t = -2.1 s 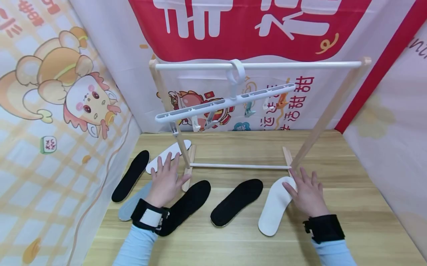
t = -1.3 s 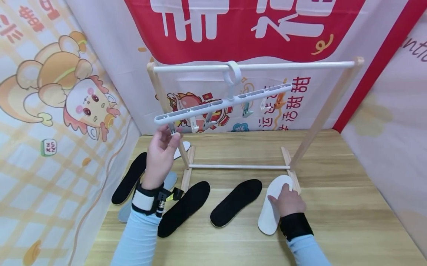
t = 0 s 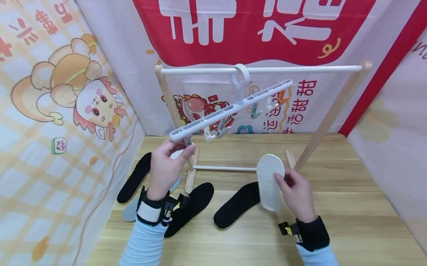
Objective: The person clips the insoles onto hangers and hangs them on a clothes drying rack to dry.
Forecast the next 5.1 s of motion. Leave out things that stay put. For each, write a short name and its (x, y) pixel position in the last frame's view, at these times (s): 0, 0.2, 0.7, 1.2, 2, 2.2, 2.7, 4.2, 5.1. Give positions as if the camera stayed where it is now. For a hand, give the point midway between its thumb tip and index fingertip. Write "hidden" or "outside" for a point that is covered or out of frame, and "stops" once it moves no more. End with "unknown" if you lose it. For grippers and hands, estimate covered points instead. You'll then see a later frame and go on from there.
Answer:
white insole: (270, 182) (256, 181) (231, 178) (219, 180) (213, 179) (212, 178) (208, 176) (197, 158) (197, 158)
white plastic clip hanger: (238, 106) (238, 106) (243, 107) (245, 107) (246, 108) (246, 108) (247, 108) (242, 103) (243, 103)
left hand: (190, 142) (192, 142) (194, 144) (194, 144) (194, 142) (194, 142) (194, 140) (189, 136) (175, 184)
right hand: (273, 173) (260, 169) (231, 168) (218, 168) (210, 167) (209, 167) (206, 164) (245, 181) (249, 196)

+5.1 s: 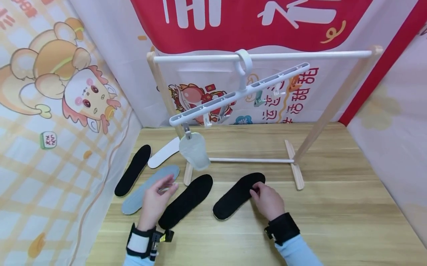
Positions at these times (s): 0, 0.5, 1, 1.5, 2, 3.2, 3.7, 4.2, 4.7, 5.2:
black insole: (239, 196) (233, 196) (236, 195) (246, 195) (254, 194) (247, 189) (241, 182) (231, 170) (226, 164) (223, 163)
left hand: (173, 178) (185, 193) (199, 190) (204, 182) (201, 152) (202, 115) stops
right hand: (249, 189) (242, 179) (243, 171) (248, 175) (252, 176) (243, 173) (237, 166) (227, 156) (222, 150) (219, 147)

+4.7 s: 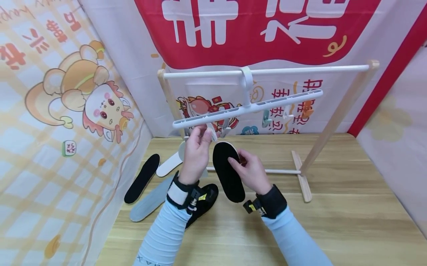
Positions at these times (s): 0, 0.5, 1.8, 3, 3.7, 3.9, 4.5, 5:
black insole: (228, 171) (227, 170) (226, 165) (210, 152) stops
left hand: (207, 126) (208, 126) (212, 129) (205, 156) (193, 180) (190, 185) (188, 195) (190, 198)
right hand: (226, 158) (223, 156) (225, 153) (244, 165) (264, 183) (267, 187) (274, 197) (276, 199)

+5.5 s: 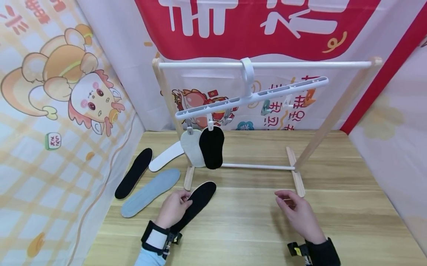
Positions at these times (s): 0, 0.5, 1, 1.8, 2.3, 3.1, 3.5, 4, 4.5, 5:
black insole: (195, 205) (198, 197) (208, 186) (221, 178) (226, 172) (225, 170) (225, 169) (228, 169) (228, 165) (224, 160)
left hand: (189, 198) (193, 191) (200, 180) (214, 170) (218, 164) (217, 162) (217, 162) (219, 162) (219, 158) (215, 153)
right hand: (273, 195) (271, 190) (261, 171) (225, 118) (218, 118) (219, 120) (219, 120) (221, 120) (221, 118) (215, 116)

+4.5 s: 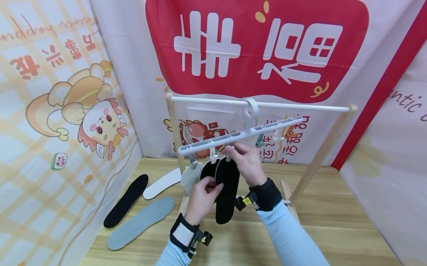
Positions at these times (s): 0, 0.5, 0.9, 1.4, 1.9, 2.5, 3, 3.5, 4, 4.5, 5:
black insole: (227, 190) (223, 186) (218, 183) (216, 181) (216, 177) (224, 172) (230, 168) stops
gray-blue insole: (141, 222) (141, 222) (141, 222) (141, 222) (141, 222) (141, 222) (141, 222) (141, 222) (141, 222) (141, 222) (156, 211)
left hand: (218, 183) (215, 178) (211, 175) (208, 173) (207, 171) (210, 172) (198, 185) (168, 204) (151, 205) (150, 199) (153, 203)
right hand: (222, 145) (217, 143) (213, 145) (218, 145) (232, 152) (256, 171) (270, 191) (278, 209) (277, 226) (276, 234) (277, 237)

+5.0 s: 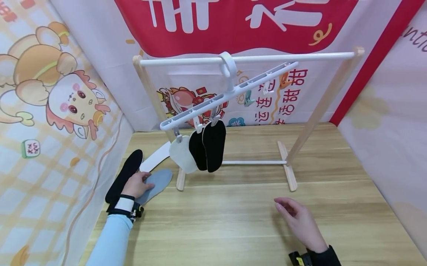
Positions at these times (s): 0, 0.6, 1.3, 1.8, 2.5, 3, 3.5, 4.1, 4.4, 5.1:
gray-blue insole: (152, 187) (148, 190) (165, 195) (192, 196) (212, 187) (219, 186) (220, 186) (228, 168) (232, 164) (244, 159)
white plastic clip hanger: (232, 94) (232, 94) (232, 94) (232, 94) (232, 94) (232, 94) (230, 93) (231, 97) (237, 97) (245, 98)
left hand: (150, 179) (144, 178) (158, 182) (185, 185) (206, 173) (214, 171) (215, 169) (223, 150) (226, 146) (237, 140)
right hand: (272, 202) (272, 201) (273, 200) (269, 195) (264, 158) (249, 104) (244, 90) (242, 99) (248, 101) (256, 100)

